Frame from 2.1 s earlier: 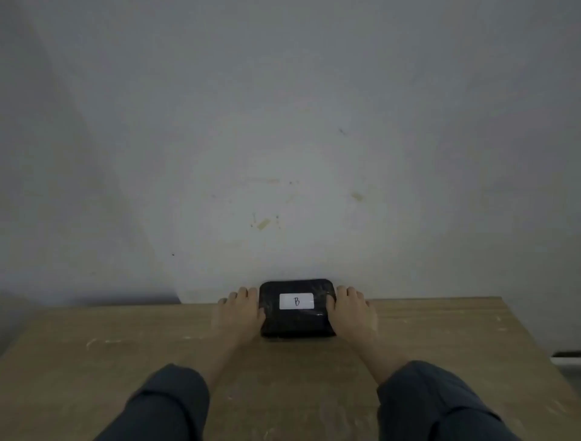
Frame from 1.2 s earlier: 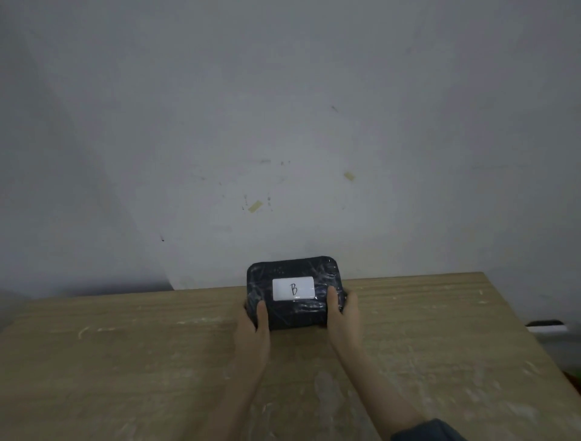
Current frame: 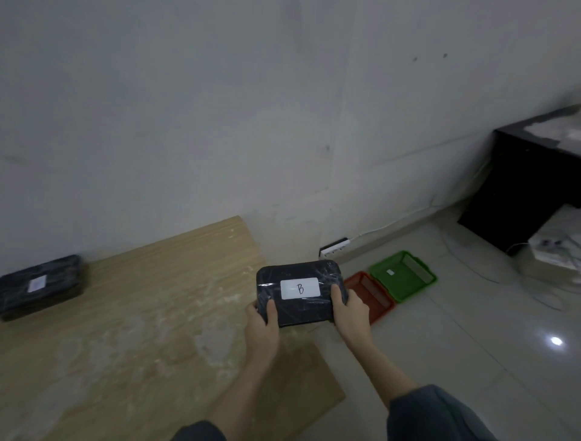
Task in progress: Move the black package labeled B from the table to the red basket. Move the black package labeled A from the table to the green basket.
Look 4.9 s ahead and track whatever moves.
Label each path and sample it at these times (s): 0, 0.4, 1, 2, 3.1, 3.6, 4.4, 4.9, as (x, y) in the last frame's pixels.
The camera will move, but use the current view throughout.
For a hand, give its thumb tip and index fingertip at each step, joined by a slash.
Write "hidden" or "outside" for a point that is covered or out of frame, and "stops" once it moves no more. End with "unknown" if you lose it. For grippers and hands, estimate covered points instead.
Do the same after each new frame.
black package labeled B: (300, 293) (356, 256) (385, 240) (364, 305) (365, 310) stops
left hand: (271, 299)/(267, 302) (333, 261)/(328, 269) (372, 246)/(367, 253) (357, 310)/(354, 312) (343, 252)/(334, 254) (309, 180)/(289, 179) (27, 334)/(2, 332) outside
right hand: (335, 285)/(333, 303) (379, 250)/(380, 263) (400, 233)/(403, 244) (372, 298)/(376, 304) (364, 232)/(362, 230) (334, 159)/(323, 156) (125, 242)/(135, 233) (61, 250)/(84, 249)

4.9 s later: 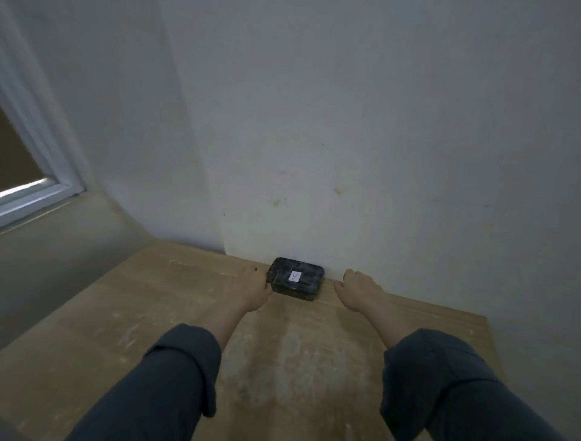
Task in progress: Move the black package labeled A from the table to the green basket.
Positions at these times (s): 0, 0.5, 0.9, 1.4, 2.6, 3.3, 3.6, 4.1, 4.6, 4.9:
black package labeled A: (295, 277) (295, 277) (295, 277) (280, 272) (287, 281) (526, 432) outside outside outside outside
left hand: (266, 279)/(261, 275) (266, 268)/(263, 270) (278, 276)/(269, 278) (265, 256)/(261, 251) (262, 267)/(267, 278) (472, 388)/(468, 402) outside outside outside outside
right hand: (338, 279)/(347, 283) (325, 278)/(328, 283) (310, 281)/(321, 291) (294, 290)/(303, 299) (304, 280)/(311, 289) outside outside outside outside outside

